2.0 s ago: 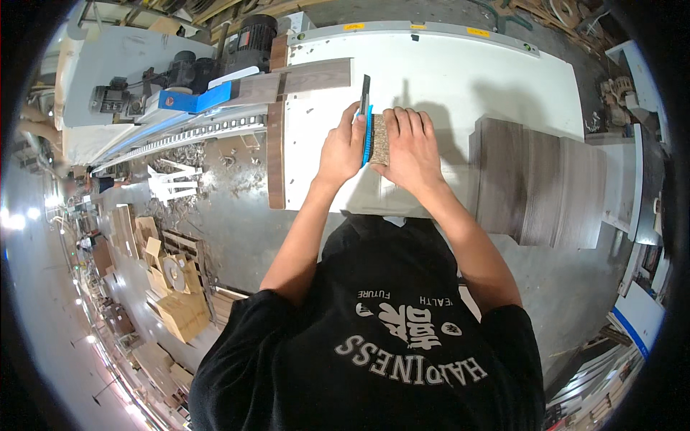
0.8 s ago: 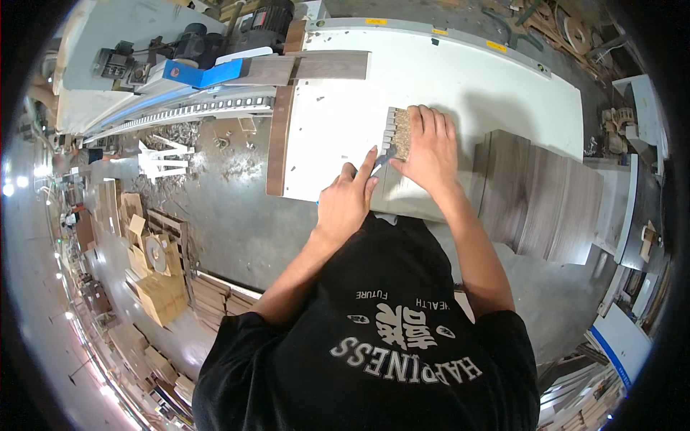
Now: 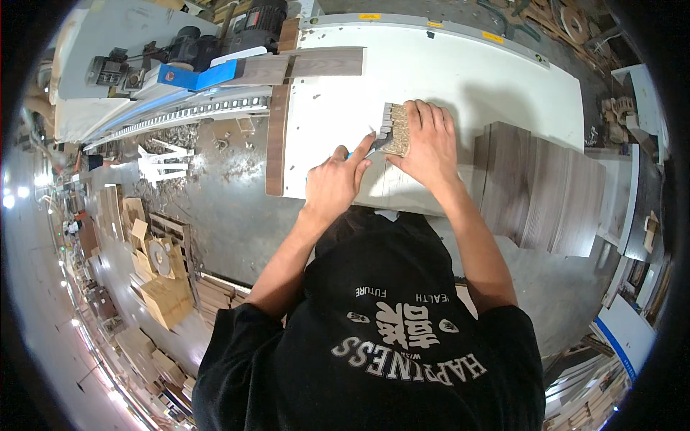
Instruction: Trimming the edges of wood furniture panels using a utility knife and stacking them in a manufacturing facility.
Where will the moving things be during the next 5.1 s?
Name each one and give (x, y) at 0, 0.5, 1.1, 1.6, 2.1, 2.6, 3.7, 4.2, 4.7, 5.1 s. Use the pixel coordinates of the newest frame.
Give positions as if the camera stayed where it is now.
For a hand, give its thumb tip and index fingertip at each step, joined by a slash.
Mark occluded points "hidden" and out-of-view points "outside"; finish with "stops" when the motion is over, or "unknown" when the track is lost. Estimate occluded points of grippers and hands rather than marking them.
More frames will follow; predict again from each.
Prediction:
blue utility knife: (368, 150) (371, 123) (344, 69) (365, 147) hidden hidden (351, 165) stops
bundle of gray wood-grain panels: (404, 130) (403, 130) (402, 135) (407, 130) (412, 133) (412, 139) (480, 179) (510, 183) (522, 187) (537, 191)
left hand: (370, 163)/(372, 136) (375, 135)/(375, 111) (348, 79)/(344, 69) (361, 137)/(355, 122) (387, 139)/(389, 96) (401, 167)/(402, 116) (472, 192)/(468, 176) (519, 186)/(502, 175) (540, 190)/(505, 177) (556, 195)/(516, 180)
right hand: (393, 153)/(411, 104) (393, 150)/(411, 102) (393, 159)/(409, 107) (394, 156)/(412, 103) (403, 157)/(420, 105) (400, 158)/(420, 104) (523, 248)/(508, 221) (521, 268)/(531, 250) (581, 192)/(587, 202) (579, 194)/(592, 202)

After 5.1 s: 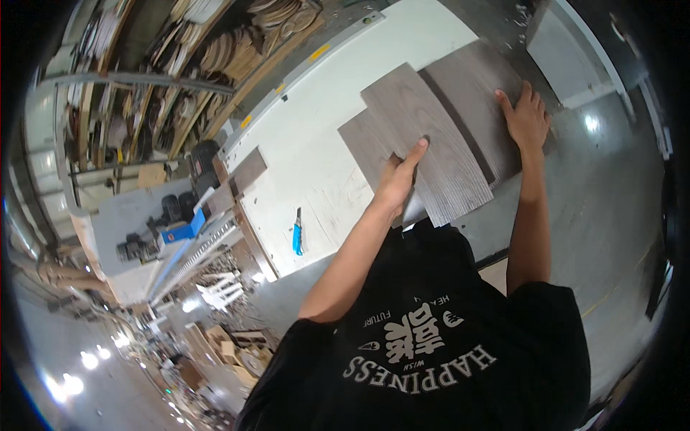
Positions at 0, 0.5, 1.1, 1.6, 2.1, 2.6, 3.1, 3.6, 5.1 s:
bundle of gray wood-grain panels: (427, 144) (436, 138) (407, 156) (395, 163) (368, 183) (398, 168) (403, 166) (396, 174) (396, 174)
left hand: (424, 138)/(407, 152) (422, 146)/(408, 153) (399, 155)/(393, 154) (382, 159)/(382, 158) (358, 183)/(352, 183) (382, 165)/(373, 171) (365, 170)/(386, 171) (353, 180)/(381, 173) (330, 108)/(354, 106)
right hand: (498, 94)/(527, 83) (451, 122)/(466, 111) (413, 151)/(432, 128) (412, 151)/(424, 132) (526, 90)/(549, 87) (514, 88)/(537, 92) (519, 87)/(540, 90) (528, 81)/(546, 85) (574, 133)/(592, 134)

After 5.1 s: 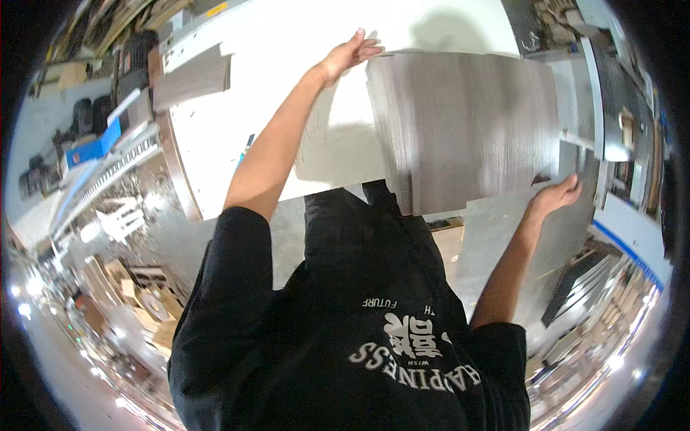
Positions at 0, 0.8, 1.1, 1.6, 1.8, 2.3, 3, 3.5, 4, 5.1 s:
blue utility knife: (248, 145) (248, 145) (248, 145) (248, 145) (248, 145) (248, 145) (245, 156) (223, 164) (216, 173) (216, 173)
bundle of gray wood-grain panels: (408, 131) (385, 119) (381, 118) (402, 132) stops
left hand: (360, 26)/(374, 37) (366, 31)/(361, 47) (367, 28)/(358, 43) (432, 20)/(408, 44) (440, 26)/(413, 46) outside/(362, 9) (257, 156)/(235, 148) (243, 173)/(220, 157) (173, 117)/(148, 83) (210, 81)/(209, 69)
right hand: (573, 176)/(579, 181) (430, 180)/(400, 143) (426, 175)/(392, 148) (474, 178)/(439, 154) (476, 180)/(438, 152) (477, 203)/(461, 191) (405, 154)/(453, 113) (322, 193)/(330, 165) (360, 204)/(373, 186) (391, 200)/(395, 190)

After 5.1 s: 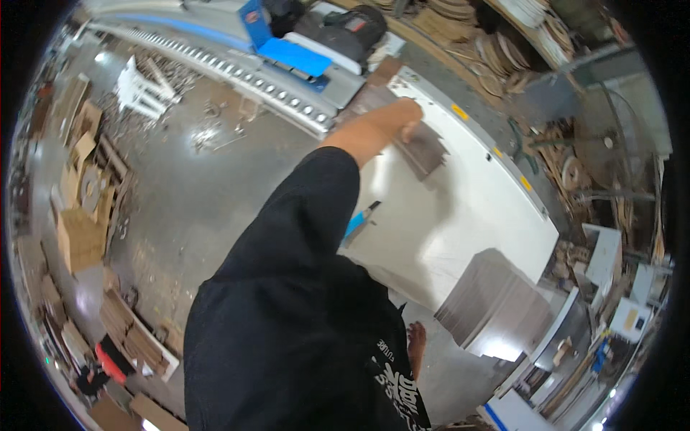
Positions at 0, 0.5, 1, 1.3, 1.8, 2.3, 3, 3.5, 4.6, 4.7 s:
blue utility knife: (359, 220) (359, 220) (359, 220) (359, 220) (359, 220) (359, 220) (359, 220) (359, 220) (431, 228) (434, 230)
bundle of gray wood-grain panels: (404, 135) (410, 144) (414, 174) (423, 238) (421, 239) (418, 238) (446, 258) (444, 256) stops
left hand: (397, 140)/(398, 126) (396, 143)/(414, 122) (401, 186)/(415, 161) (407, 242)/(427, 228) (398, 219)/(411, 176) (400, 214)/(407, 184) (418, 257)/(439, 239) (413, 258)/(429, 235) (419, 220)/(422, 223) (425, 220)/(429, 224)
right hand: (415, 325)/(416, 319) (384, 333)/(384, 331) (408, 312)/(419, 312) (414, 279)/(448, 279) (416, 268)/(443, 269) (412, 266)/(431, 262) (442, 290)/(464, 285) (441, 272)/(471, 256) (431, 265)/(464, 255) (431, 265)/(464, 254)

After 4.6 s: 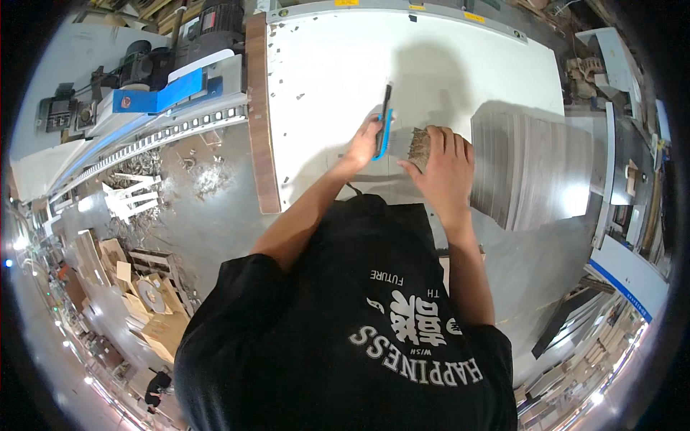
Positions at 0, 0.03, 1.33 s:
blue utility knife: (385, 125) (389, 125) (442, 109)
left hand: (377, 124)/(387, 123) (383, 120)/(393, 119) (416, 103)/(413, 103)

